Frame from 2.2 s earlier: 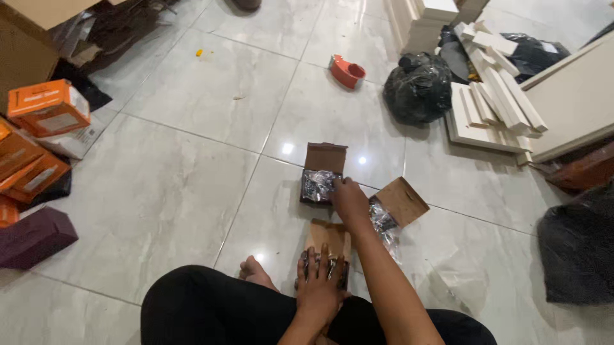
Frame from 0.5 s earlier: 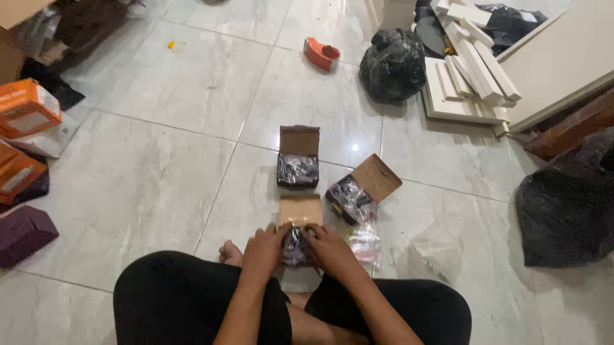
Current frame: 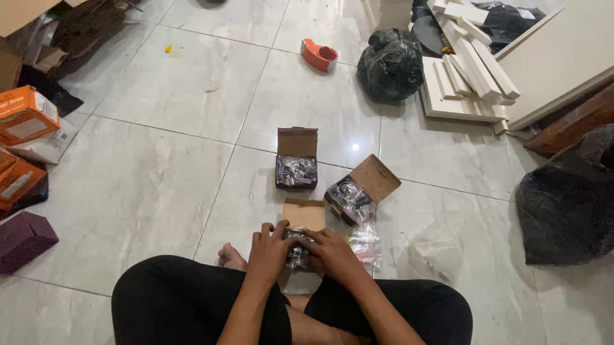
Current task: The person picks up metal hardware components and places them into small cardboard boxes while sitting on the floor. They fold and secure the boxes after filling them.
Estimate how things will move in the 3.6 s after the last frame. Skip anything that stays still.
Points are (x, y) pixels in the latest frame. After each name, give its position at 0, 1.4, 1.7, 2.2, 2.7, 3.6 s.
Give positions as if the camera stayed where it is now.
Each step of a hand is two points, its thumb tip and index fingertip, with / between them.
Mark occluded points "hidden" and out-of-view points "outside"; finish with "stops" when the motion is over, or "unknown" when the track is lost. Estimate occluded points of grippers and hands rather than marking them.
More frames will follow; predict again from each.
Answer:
small purple cardboard box: (301, 240) (301, 241) (301, 242) (302, 241) (298, 241) (292, 219)
left hand: (286, 249)/(297, 240) (284, 240)/(283, 222) (284, 244)/(294, 232) (284, 250)/(293, 234) (304, 267)/(276, 252) (281, 222)/(285, 221)
right hand: (309, 259)/(297, 238) (317, 262)/(309, 236) (307, 255)/(303, 237) (319, 258)/(315, 245) (322, 220)/(327, 215) (294, 239)/(298, 214)

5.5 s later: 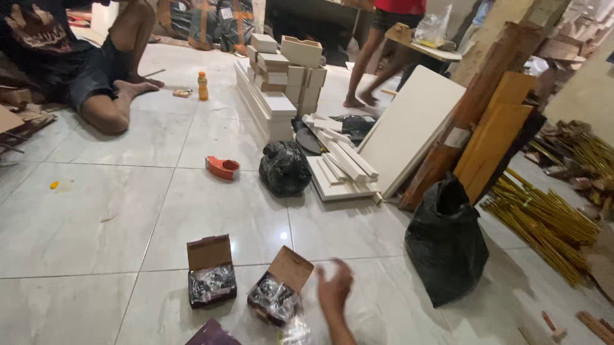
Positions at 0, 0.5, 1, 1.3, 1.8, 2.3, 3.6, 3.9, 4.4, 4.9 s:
small purple cardboard box: (278, 292) (267, 299) (261, 293) (264, 290) (271, 291) (275, 295) (271, 290) stops
right hand: (320, 267)/(335, 259) (280, 292)/(284, 286) (266, 299)/(266, 276) (279, 287)/(278, 274) (284, 278)/(281, 272) (290, 280)/(283, 277) (288, 274)/(282, 274) (289, 273)/(283, 274) (289, 273)/(283, 275) (277, 285)/(277, 268)

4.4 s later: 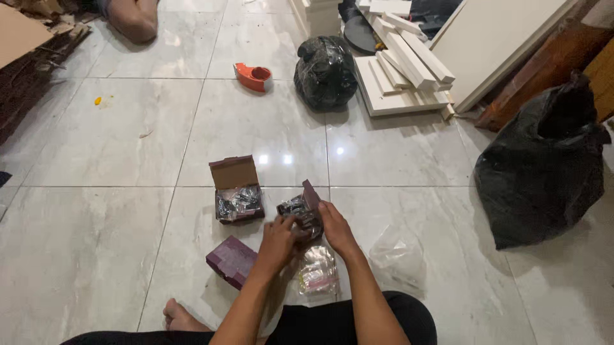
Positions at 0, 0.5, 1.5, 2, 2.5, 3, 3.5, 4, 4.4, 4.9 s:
left hand: (298, 235)/(302, 234) (294, 234)/(296, 226) (284, 219)/(286, 219) (222, 212)/(233, 221) (237, 206)/(226, 213) (226, 206)/(219, 215) (228, 206)/(218, 210) (232, 211)/(223, 211) (238, 214)/(229, 211) (226, 202)/(227, 209)
right hand: (318, 200)/(314, 200) (303, 212)/(306, 193) (292, 234)/(289, 207) (254, 181)/(263, 165) (252, 206)/(227, 158) (226, 156)/(236, 139) (237, 203)/(240, 191) (248, 210)/(234, 196) (242, 206)/(229, 194) (245, 217)/(231, 198)

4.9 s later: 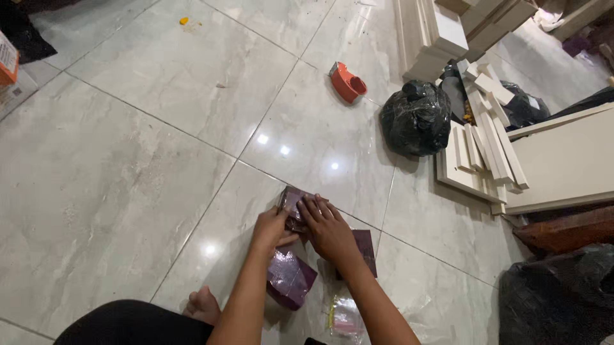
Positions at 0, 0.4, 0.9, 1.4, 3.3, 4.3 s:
small purple cardboard box: (289, 278) (289, 278) (289, 278) (289, 278) (240, 270) outside
small purple cardboard box: (298, 210) (301, 206) (303, 208) (303, 207) (286, 253) (68, 188)
left hand: (293, 205)/(279, 206) (289, 205)/(282, 212) (289, 210)/(287, 195) (281, 226)/(297, 207) (278, 266)/(249, 241) (38, 286)/(20, 263)
right hand: (303, 228)/(297, 203) (308, 227)/(301, 203) (308, 231)/(299, 209) (304, 238)/(297, 220) (256, 276)/(273, 241) (303, 230)/(315, 212)

